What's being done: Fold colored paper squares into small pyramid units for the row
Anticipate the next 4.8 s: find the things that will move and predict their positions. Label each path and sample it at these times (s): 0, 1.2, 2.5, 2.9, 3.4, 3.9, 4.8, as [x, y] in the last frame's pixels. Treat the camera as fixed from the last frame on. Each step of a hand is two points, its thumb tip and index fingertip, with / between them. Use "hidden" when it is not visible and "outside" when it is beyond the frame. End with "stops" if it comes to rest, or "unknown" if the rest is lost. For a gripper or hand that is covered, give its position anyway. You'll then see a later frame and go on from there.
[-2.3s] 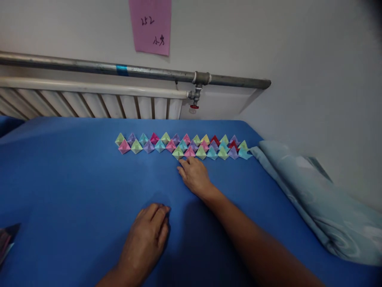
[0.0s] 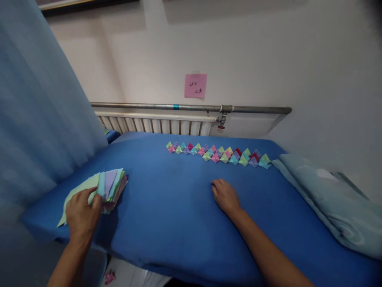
lime green paper: [117, 183] [117, 183] [117, 183] [114, 181] [116, 177] [162, 190] [191, 230]
left hand: [98, 192]/[99, 188] [89, 207]/[87, 200] [106, 198]/[106, 197] [106, 188]/[105, 188] [98, 184]/[98, 184] [149, 200]/[150, 200] [172, 250]/[178, 250]

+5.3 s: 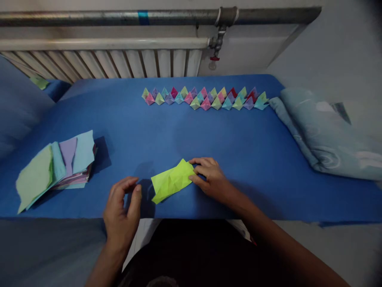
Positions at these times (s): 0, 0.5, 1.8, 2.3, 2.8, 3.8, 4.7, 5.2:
lime green paper: [173, 180] [179, 176] [179, 176] [179, 175] [182, 178] [179, 179] stops
left hand: [142, 189]/[141, 181] [166, 189]/[159, 172] [177, 197]/[178, 189] [185, 191]/[185, 183] [181, 192]/[184, 186] [183, 193]/[183, 193] [177, 191]/[182, 189] [185, 198]/[185, 194]
right hand: [191, 174]/[194, 180] [198, 172]/[201, 178] [199, 174]/[191, 164] [199, 171]/[192, 165] [196, 174]/[187, 166] [204, 186]/[200, 187] [202, 182]/[201, 183] [204, 187]/[204, 191]

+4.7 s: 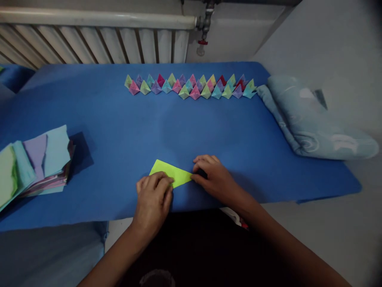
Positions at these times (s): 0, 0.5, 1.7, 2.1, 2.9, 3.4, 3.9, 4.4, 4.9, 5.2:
lime green paper: [170, 173] [170, 173] [182, 188] [185, 184] [184, 182] [182, 177] stops
left hand: [169, 186]/[174, 183] [178, 192]/[177, 187] [168, 191]/[169, 190] [166, 184]/[173, 178] [178, 197]/[181, 186] [177, 191]/[181, 187] [176, 185]/[176, 186] [171, 188]/[184, 182] [168, 195]/[178, 187] [168, 194]/[177, 187]
right hand: [194, 174]/[193, 175] [196, 179]/[196, 183] [197, 186]/[195, 164] [182, 173]/[177, 162] [202, 190]/[190, 187] [202, 185]/[196, 184] [201, 179]/[203, 183] [203, 181]/[192, 180] [193, 184]/[187, 174] [195, 186]/[185, 174]

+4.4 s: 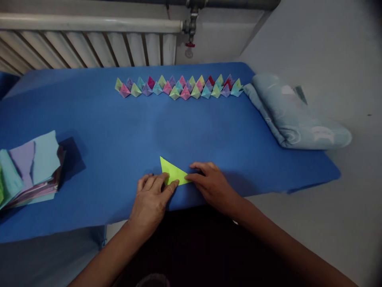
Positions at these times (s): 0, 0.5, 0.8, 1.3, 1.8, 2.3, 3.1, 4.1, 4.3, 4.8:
lime green paper: [173, 172] [173, 174] [174, 175] [181, 131] [178, 106] [185, 114] [189, 124] [182, 132] [181, 130] [179, 126]
left hand: [165, 187]/[178, 180] [162, 194]/[172, 186] [162, 193]/[171, 186] [174, 135]/[170, 135] [172, 107]/[170, 110] [179, 113]/[177, 118] [186, 114]/[183, 117] [172, 129]/[176, 125] [171, 127]/[175, 125] [172, 111]/[175, 118]
right hand: [196, 178]/[185, 178] [186, 182]/[180, 173] [188, 183]/[178, 172] [189, 142]/[186, 137] [202, 92]/[198, 96] [191, 108]/[187, 105] [188, 120]/[192, 124] [185, 126]/[181, 127] [186, 125]/[180, 124] [189, 123]/[179, 120]

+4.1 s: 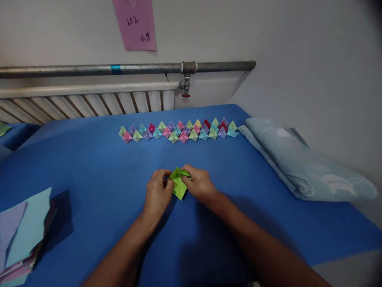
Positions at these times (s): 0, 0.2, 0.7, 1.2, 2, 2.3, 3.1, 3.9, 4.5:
lime green paper: [180, 183] [178, 181] [175, 178] [173, 183] [171, 184] [170, 183] [170, 185] [169, 184] [171, 190]
left hand: [169, 180]/[173, 176] [168, 179]/[172, 176] [168, 165]/[172, 169] [174, 171]/[170, 174] [172, 176]/[168, 170] [169, 174]/[165, 168] [170, 176]/[166, 169] [167, 176]/[166, 170] [170, 181]/[168, 174]
right hand: [183, 176]/[179, 176] [184, 175]/[178, 173] [186, 174]/[176, 171] [180, 172]/[177, 167] [179, 176]/[175, 171] [180, 181]/[176, 176] [178, 189]/[174, 181] [176, 191]/[173, 179] [181, 185]/[175, 186]

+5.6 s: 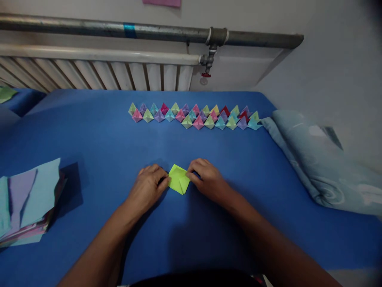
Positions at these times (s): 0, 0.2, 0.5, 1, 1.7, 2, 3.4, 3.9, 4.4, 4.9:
left hand: [169, 178]/[168, 182] [168, 177]/[168, 180] [168, 177]/[166, 180] [167, 177]/[171, 170] [173, 185]/[176, 181] [173, 182]/[174, 181] [169, 177]/[167, 180] [169, 176]/[166, 179] [168, 176]/[167, 175] [163, 173]/[166, 174]
right hand: [189, 171]/[188, 177] [188, 171]/[189, 176] [188, 171]/[190, 175] [190, 170]/[193, 171] [185, 180]/[181, 181] [182, 183]/[178, 181] [177, 175]/[178, 179] [177, 176]/[175, 176] stops

